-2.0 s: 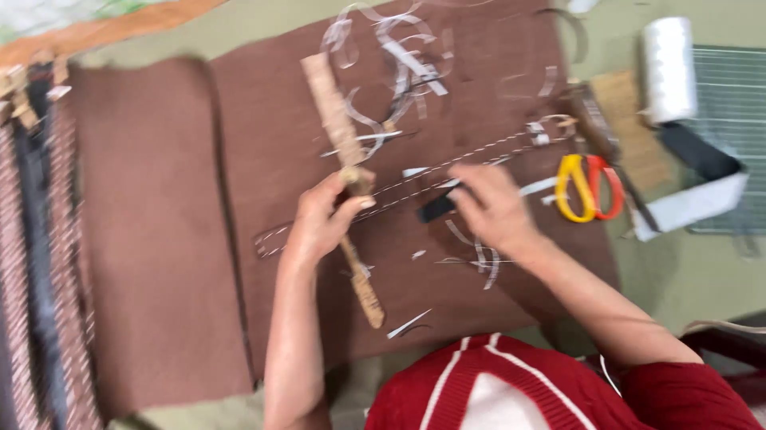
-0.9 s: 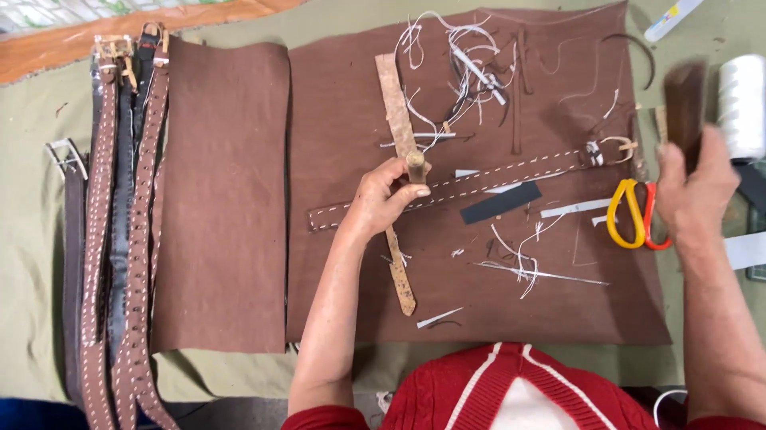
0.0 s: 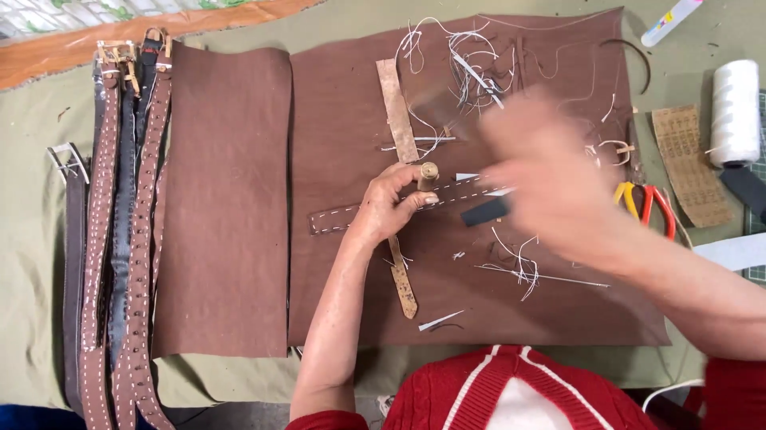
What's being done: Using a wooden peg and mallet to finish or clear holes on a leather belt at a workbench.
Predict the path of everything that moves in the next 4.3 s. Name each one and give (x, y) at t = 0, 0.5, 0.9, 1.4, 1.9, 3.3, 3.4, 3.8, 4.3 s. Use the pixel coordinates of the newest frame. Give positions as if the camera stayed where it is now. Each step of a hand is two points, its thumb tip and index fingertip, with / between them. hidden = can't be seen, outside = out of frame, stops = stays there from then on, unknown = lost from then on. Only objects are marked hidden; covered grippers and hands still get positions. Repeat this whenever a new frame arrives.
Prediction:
light wooden-handled punch chisel: (429, 178) (425, 180) (422, 181) (425, 181) (462, 190) (463, 206) (466, 203) (468, 198) (454, 199)
dark wooden mallet with metal shank: (479, 131) (462, 186) (553, 245) (571, 254) stops
left hand: (434, 197)/(431, 184) (432, 198)/(433, 184) (427, 198)/(428, 180) (433, 201)/(427, 186) (394, 213)/(393, 201) (395, 213)/(393, 202) (395, 213)/(393, 202) (392, 213)/(392, 202) (384, 209)/(387, 201)
right hand: (545, 181)/(521, 154) (467, 215)/(459, 162) (539, 256)/(544, 221) (443, 204)/(450, 157) (483, 190)/(479, 175) (473, 216)/(477, 206) (479, 211)/(487, 204) (480, 185)/(493, 181) (461, 185)/(472, 183)

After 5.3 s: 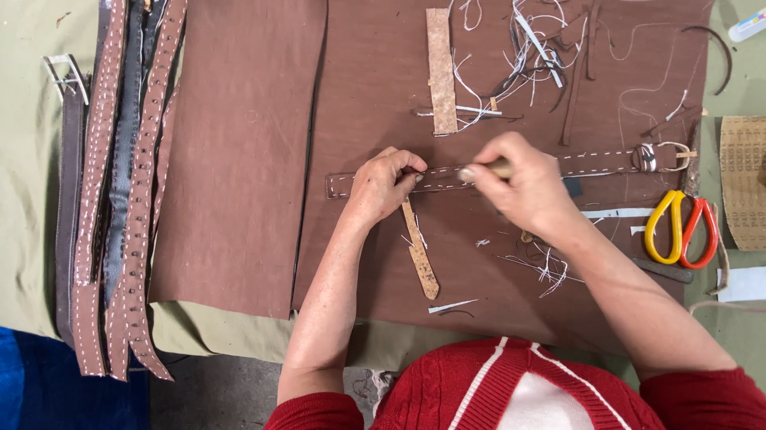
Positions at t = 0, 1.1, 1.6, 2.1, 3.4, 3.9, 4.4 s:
light wooden-handled punch chisel: (476, 173) (444, 160) (447, 160) (438, 172) (435, 169) (483, 162) (484, 166)
dark wooden mallet with metal shank: (602, 256) (592, 256) (587, 102) (506, 169) (559, 238) stops
left hand: (416, 179)/(422, 168) (452, 178)/(449, 160) (454, 179)/(447, 168) (453, 179)/(441, 175) (445, 180)/(438, 167) (422, 181)/(426, 169) (420, 178)/(425, 170)
right hand: (466, 171)/(476, 160) (564, 269)/(575, 238) (632, 155)/(617, 107) (490, 195)/(488, 130) (433, 185)/(422, 142) (502, 149)/(496, 139) (500, 150)/(506, 153)

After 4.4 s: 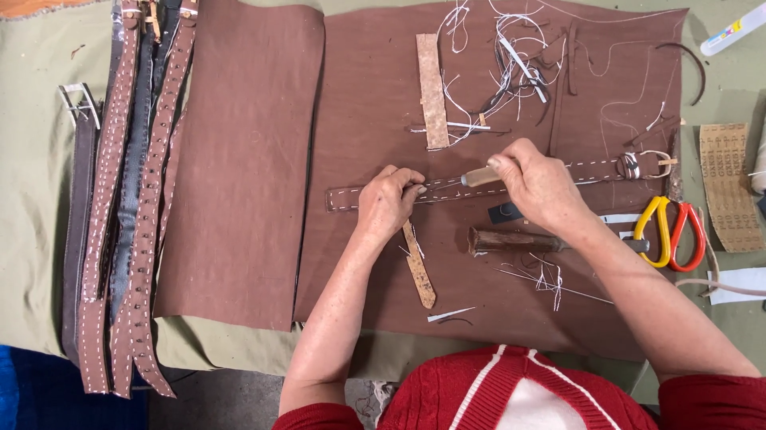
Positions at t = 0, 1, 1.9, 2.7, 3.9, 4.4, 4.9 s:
light wooden-handled punch chisel: (479, 177) (476, 181) (476, 190) (469, 185) stops
left hand: (418, 190)/(422, 182) (420, 189)/(422, 180) (420, 187)/(422, 180) (387, 186)/(392, 178) (388, 185)/(392, 178) (387, 185)/(391, 178) (368, 161)/(373, 156)
right hand: (493, 161)/(499, 164) (483, 178)/(482, 167) (495, 206)/(493, 203) (489, 175)/(490, 170) (484, 174)/(484, 170) stops

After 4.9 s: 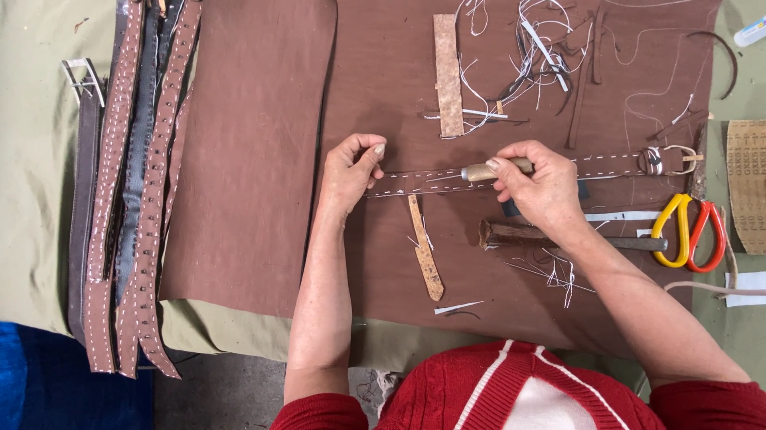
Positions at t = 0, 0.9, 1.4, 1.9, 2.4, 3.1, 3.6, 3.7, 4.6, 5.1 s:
light wooden-handled punch chisel: (478, 172) (432, 152) (404, 140) (417, 152) (429, 166) (425, 160) (430, 166) (429, 163) (428, 166) (472, 170)
dark wooden mallet with metal shank: (564, 240) (564, 240) (564, 240) (566, 235) (479, 160) (650, 83) (480, 159) (493, 160) (548, 253) (548, 253)
left hand: (378, 148)/(383, 143) (462, 185)/(459, 159) (424, 158)/(408, 143) (431, 167)/(409, 161) (439, 177)/(420, 167) (437, 175)/(413, 171) (437, 176)/(417, 164) (437, 175)/(417, 163) (432, 178)/(418, 160) (417, 183)/(423, 172)
right hand: (494, 160)/(497, 157) (449, 175)/(450, 149) (489, 221)/(490, 183) (526, 246)/(529, 213) (474, 176)/(476, 120) (557, 130)/(576, 82) (479, 180)/(479, 118) (489, 191)/(496, 122) (437, 175)/(410, 142) (478, 170)/(496, 158)

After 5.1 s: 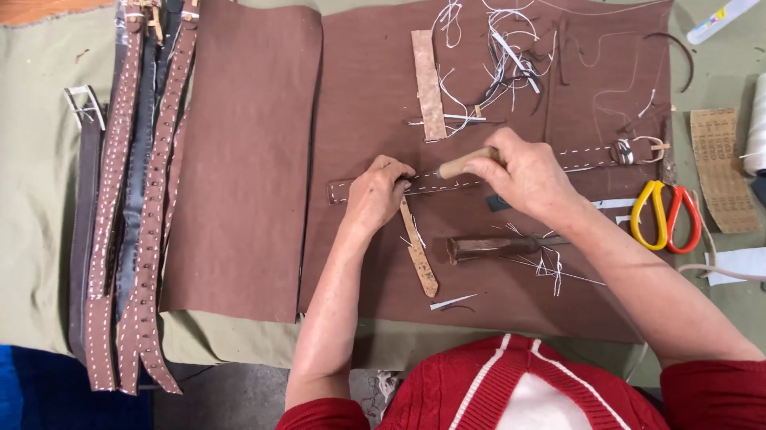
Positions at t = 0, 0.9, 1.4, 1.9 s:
light wooden-handled punch chisel: (455, 167) (459, 190) (626, 126) (679, 140)
brown leather belt with white stitching: (491, 172) (503, 161) (500, 166) (536, 176)
right hand: (460, 166)/(476, 155) (477, 204)/(469, 191) (631, 145)/(646, 129) (672, 170)/(696, 152)

